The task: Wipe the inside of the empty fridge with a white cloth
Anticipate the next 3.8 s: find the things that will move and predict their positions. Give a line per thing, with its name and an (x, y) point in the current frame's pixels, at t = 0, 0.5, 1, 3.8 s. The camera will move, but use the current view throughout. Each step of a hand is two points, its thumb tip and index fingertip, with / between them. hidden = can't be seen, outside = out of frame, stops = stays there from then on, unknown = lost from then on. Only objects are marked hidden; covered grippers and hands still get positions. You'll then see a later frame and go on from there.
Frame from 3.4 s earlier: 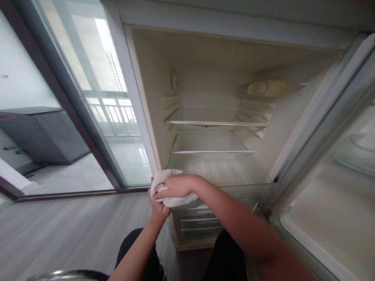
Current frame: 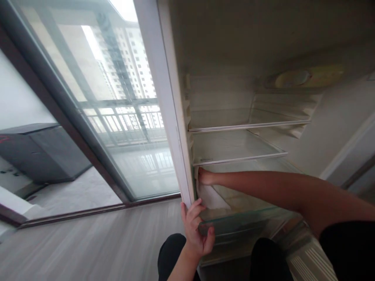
white cloth: hidden (210, 197) (205, 182) (217, 195)

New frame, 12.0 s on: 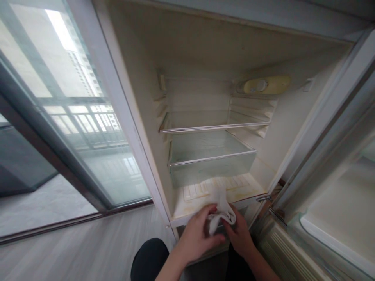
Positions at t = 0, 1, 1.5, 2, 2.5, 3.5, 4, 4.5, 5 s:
white cloth: (220, 211) (216, 245) (211, 242) (210, 251) (215, 253) (231, 242) (237, 214) (241, 199) (243, 190)
left hand: (224, 241)/(218, 207) (211, 254)/(205, 243) (194, 231)/(197, 226) (211, 248)/(209, 243) (209, 243)/(212, 246) (210, 254)/(214, 252) (168, 232)/(163, 224) (164, 219)/(160, 209) (174, 215)/(155, 200)

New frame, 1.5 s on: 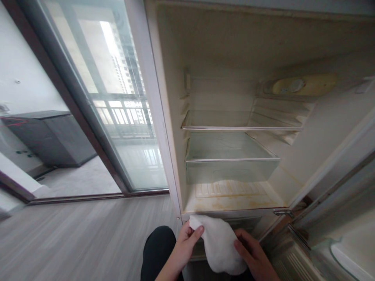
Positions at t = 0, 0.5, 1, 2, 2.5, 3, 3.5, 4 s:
white cloth: (219, 244) (217, 251) (222, 255) (240, 248) (250, 222) (255, 207) (258, 198) (241, 200)
left hand: (203, 228)/(206, 224) (219, 249)/(217, 244) (218, 244)/(220, 247) (217, 254)/(222, 253) (178, 223)/(174, 214) (176, 210)/(173, 200) (186, 208)/(170, 191) (184, 206)/(164, 194)

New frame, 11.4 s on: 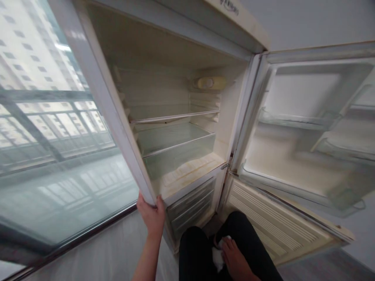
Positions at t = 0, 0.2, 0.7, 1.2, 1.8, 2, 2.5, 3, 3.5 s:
white cloth: (219, 254) (201, 247) (208, 250) (218, 246) (217, 243) (216, 244) (212, 247) (213, 249) (210, 254)
left hand: (161, 198)/(141, 192) (182, 225)/(168, 213) (206, 249)/(206, 253) (220, 236)/(217, 242) (224, 239)/(222, 242) (223, 246)/(219, 243) (216, 239)/(217, 246) unknown
right hand: (226, 254)/(218, 247) (216, 252)/(212, 250) (218, 255)/(214, 252) (227, 245)/(225, 243) (216, 253)/(213, 242) (214, 252)/(210, 244) (217, 250)/(219, 253) (222, 254)/(224, 255) (219, 259)/(220, 257)

